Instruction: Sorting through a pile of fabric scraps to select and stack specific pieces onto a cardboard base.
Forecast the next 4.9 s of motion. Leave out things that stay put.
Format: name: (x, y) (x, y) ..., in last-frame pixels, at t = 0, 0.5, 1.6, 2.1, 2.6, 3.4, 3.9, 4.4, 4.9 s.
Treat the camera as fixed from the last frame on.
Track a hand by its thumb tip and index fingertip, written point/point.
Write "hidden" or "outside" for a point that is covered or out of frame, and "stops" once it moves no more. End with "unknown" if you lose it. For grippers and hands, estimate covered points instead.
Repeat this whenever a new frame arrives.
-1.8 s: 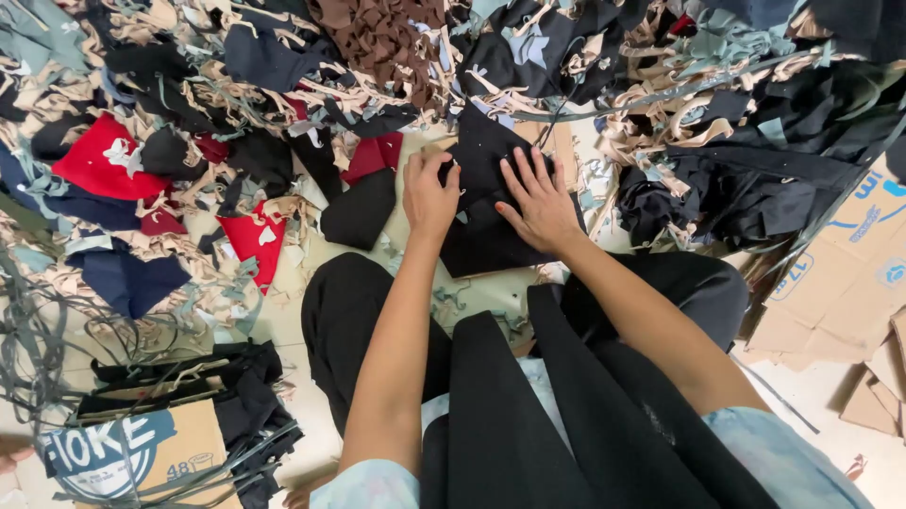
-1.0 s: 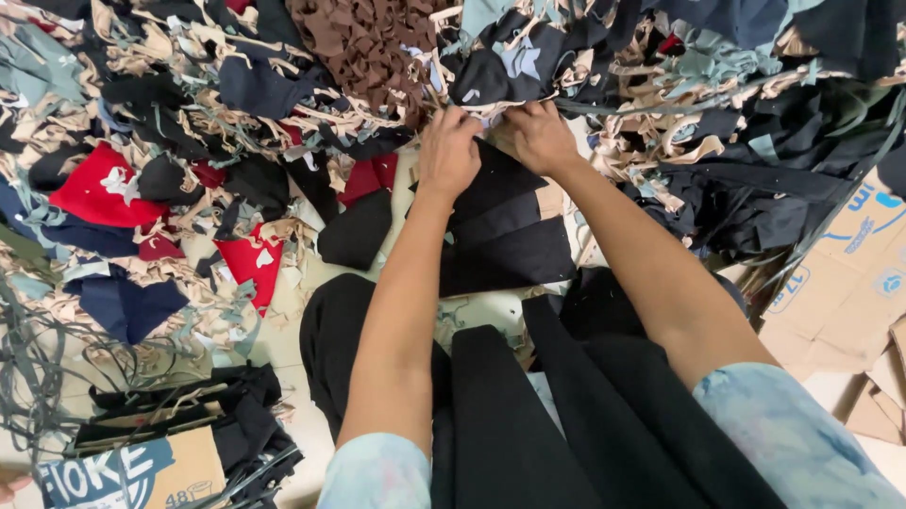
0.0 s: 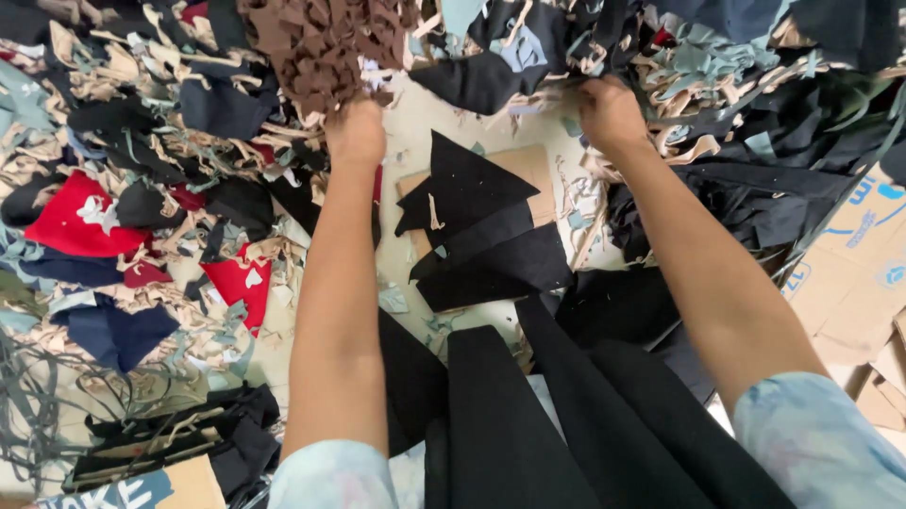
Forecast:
black tapered fabric strip: (474, 82) (493, 87) (474, 180) (471, 192) (467, 187) (490, 189) stops
wide black fabric strip: hidden hidden hidden hidden hidden (529, 34) (517, 52) (482, 213) (469, 217)
left hand: (358, 125)/(367, 126) (465, 96)/(453, 94) (420, 206)/(424, 209) (416, 243)/(419, 245) (440, 214)/(432, 203) (487, 33)/(497, 22) (459, 35)/(459, 33) (438, 243)/(429, 242) (417, 241)/(405, 251)
right hand: (589, 103)/(580, 91) (542, 137)/(552, 156) (559, 183)/(549, 184) (570, 184)/(545, 174) (528, 172)/(534, 167) (566, 66)/(559, 36) (556, 61)/(559, 52) (495, 242)/(510, 201) (522, 199)/(516, 192)

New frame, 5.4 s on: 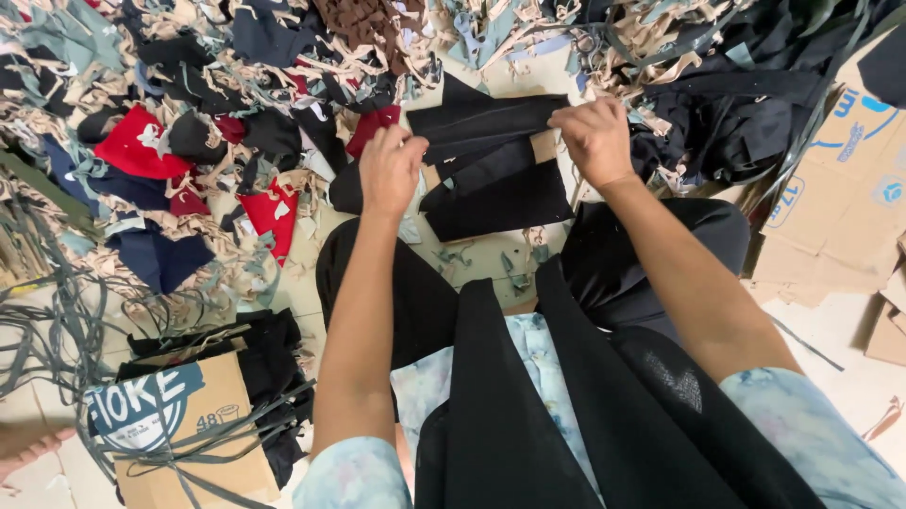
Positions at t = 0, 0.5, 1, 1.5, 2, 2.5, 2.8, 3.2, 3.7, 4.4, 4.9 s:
wide black fabric strip: (486, 124) (490, 133) (491, 105) stops
bunch of teal and beige scraps: hidden hidden hidden (479, 24) outside outside outside (479, 128) (496, 152) (499, 150) (477, 130)
long black fabric strip: hidden hidden hidden hidden hidden hidden hidden hidden hidden (468, 133) (452, 106)
left hand: (407, 147)/(422, 149) (432, 187)/(438, 190) (425, 187)/(420, 185) (477, 170)/(474, 134) (495, 44)/outside outside outside (485, 150)/(471, 140) (468, 166)/(466, 150) (457, 149)/(456, 136) (426, 84)/(431, 77)
right hand: (561, 119)/(550, 124) (559, 163)/(548, 166) (524, 173)/(527, 138) (484, 174)/(487, 137) (519, 19)/outside outside outside (503, 155)/(493, 118) (528, 166)/(544, 133) (531, 142)/(534, 129) (481, 143)/(482, 120)

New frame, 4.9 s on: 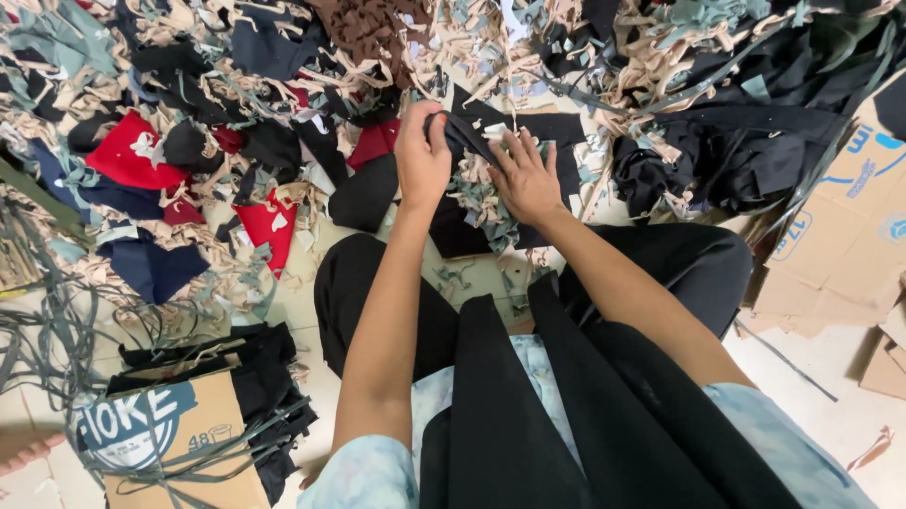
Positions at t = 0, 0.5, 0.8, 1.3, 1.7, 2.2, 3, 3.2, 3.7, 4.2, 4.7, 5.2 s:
bunch of teal and beige scraps: (481, 195) (481, 195) (481, 195) (481, 195) (481, 195) (504, 191) (495, 185) stops
long black fabric strip: (462, 134) (352, 56) (394, 131) (394, 131) (394, 131) (394, 131) (394, 131) (394, 131) (394, 131) (394, 131) (394, 131) (376, 143)
small tangle of beige strips: hidden hidden (491, 84) (504, 98) (509, 154) (494, 154) stops
left hand: (436, 115)/(442, 108) (355, 90)/(351, 58) (469, 139)/(465, 125) (492, 105)/(496, 98) (485, 173)/(490, 169) (468, 205)/(475, 200) (503, 253)/(494, 248) (511, 261)/(502, 259) (495, 237)/(487, 230) (504, 229)/(489, 189) (506, 227)/(494, 196) (352, 179)/(332, 166)
right hand: (489, 169)/(491, 145) (503, 146)/(505, 114) (508, 125)/(510, 123) (502, 111)/(500, 102) (524, 167)/(529, 168) (533, 201)/(527, 174) (523, 252)/(518, 217) (526, 257)/(525, 228) (516, 254)/(524, 205) (507, 198)/(524, 158) (493, 187)/(491, 165) (430, 123)/(409, 101)

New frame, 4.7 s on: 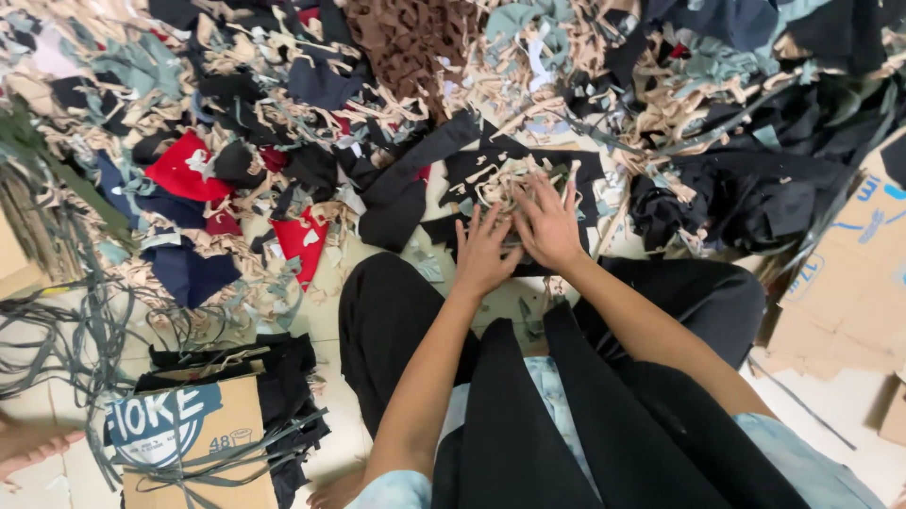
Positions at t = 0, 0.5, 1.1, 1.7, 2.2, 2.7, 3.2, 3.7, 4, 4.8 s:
long black fabric strip: (420, 158) (405, 165) (422, 162) (411, 168) (477, 138) (509, 115) (517, 160) stops
left hand: (523, 249)/(513, 219) (380, 197)/(362, 184) (386, 196)/(385, 191) (362, 207)/(362, 200) (410, 144)/(403, 132) (446, 141)/(453, 138) (455, 198)/(463, 195) (529, 210)/(516, 179) (531, 212)/(517, 179) (377, 220)/(370, 210)
right hand: (513, 211)/(511, 190) (456, 149)/(438, 128) (474, 160)/(468, 145) (462, 157)/(465, 148) (548, 128)/(557, 118) (592, 114)/(583, 116) (593, 178)/(584, 179) (529, 208)/(522, 176) (529, 211)/(521, 178) (404, 200)/(398, 191)

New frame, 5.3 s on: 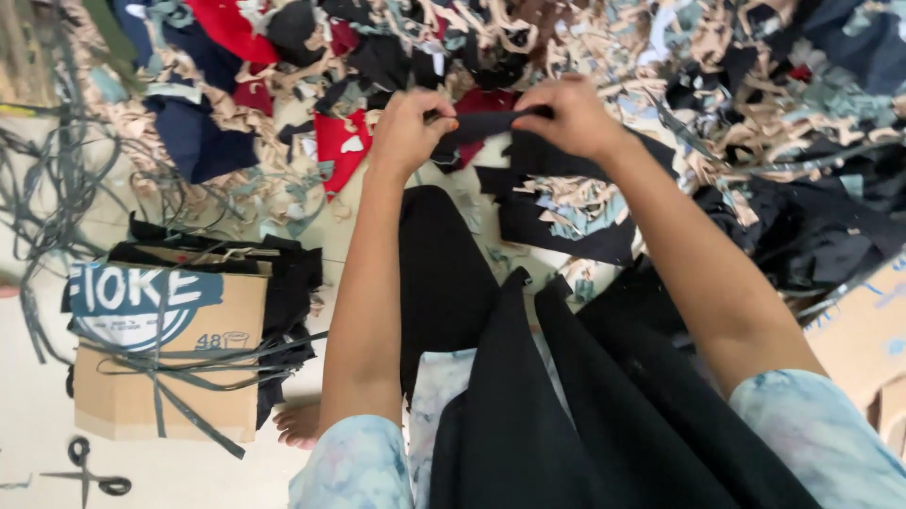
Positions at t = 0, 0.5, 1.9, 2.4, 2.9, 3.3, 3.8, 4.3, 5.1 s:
rounded black fabric piece: (484, 129) (628, 205) (583, 151) (583, 151) hidden hidden hidden hidden hidden
narrow black fabric piece: (434, 93) (434, 93) (433, 92) (462, 140) (579, 200) stops
small crumpled black fabric piece: hidden hidden hidden hidden (703, 227) (703, 227) (709, 221) (718, 230) (690, 242)
left hand: (455, 122)/(451, 121) (567, 216)/(572, 204) (438, 106)/(426, 107) (452, 140)/(447, 132) (543, 200)/(529, 177) (568, 222)/(575, 212) (670, 224)/(675, 221) (721, 222)/(719, 219) (697, 236)/(695, 230)
right hand: (514, 125)/(516, 114) (609, 230)/(609, 184) (455, 106)/(442, 79) (471, 135)/(474, 132) (624, 205)/(667, 174) (583, 226)/(603, 194) (710, 245)/(726, 227) (735, 237)/(745, 234) (697, 246)/(718, 225)

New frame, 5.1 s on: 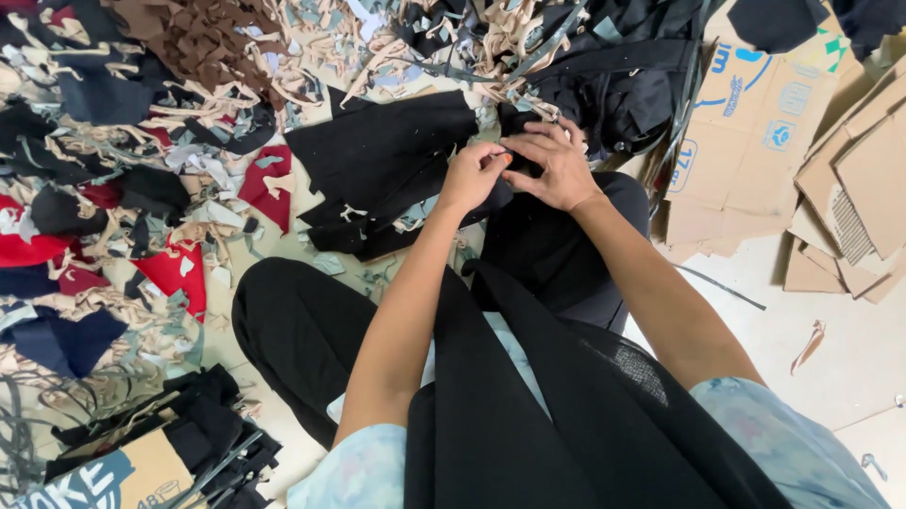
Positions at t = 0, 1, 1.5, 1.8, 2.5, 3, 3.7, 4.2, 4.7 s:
small crumpled black fabric piece: (507, 167) (406, 212) stops
bunch of beige, teal and white scraps: hidden hidden hidden (351, 11) outside (336, 11) (339, 45) (350, 136) (363, 151)
left hand: (507, 159)/(507, 152) (391, 240)/(383, 201) (413, 249)/(397, 206) (386, 184)/(375, 145) (350, 57)/outside (370, 51)/(357, 33) (342, 69)/(323, 43) (351, 166)/(343, 144) (348, 191)/(339, 154)
right hand: (500, 173)/(505, 143) (410, 227)/(406, 183) (409, 236)/(400, 186) (387, 175)/(384, 134) (364, 49)/outside (359, 47)/(357, 26) (371, 63)/(357, 28) (386, 148)/(376, 115) (416, 181)/(391, 123)

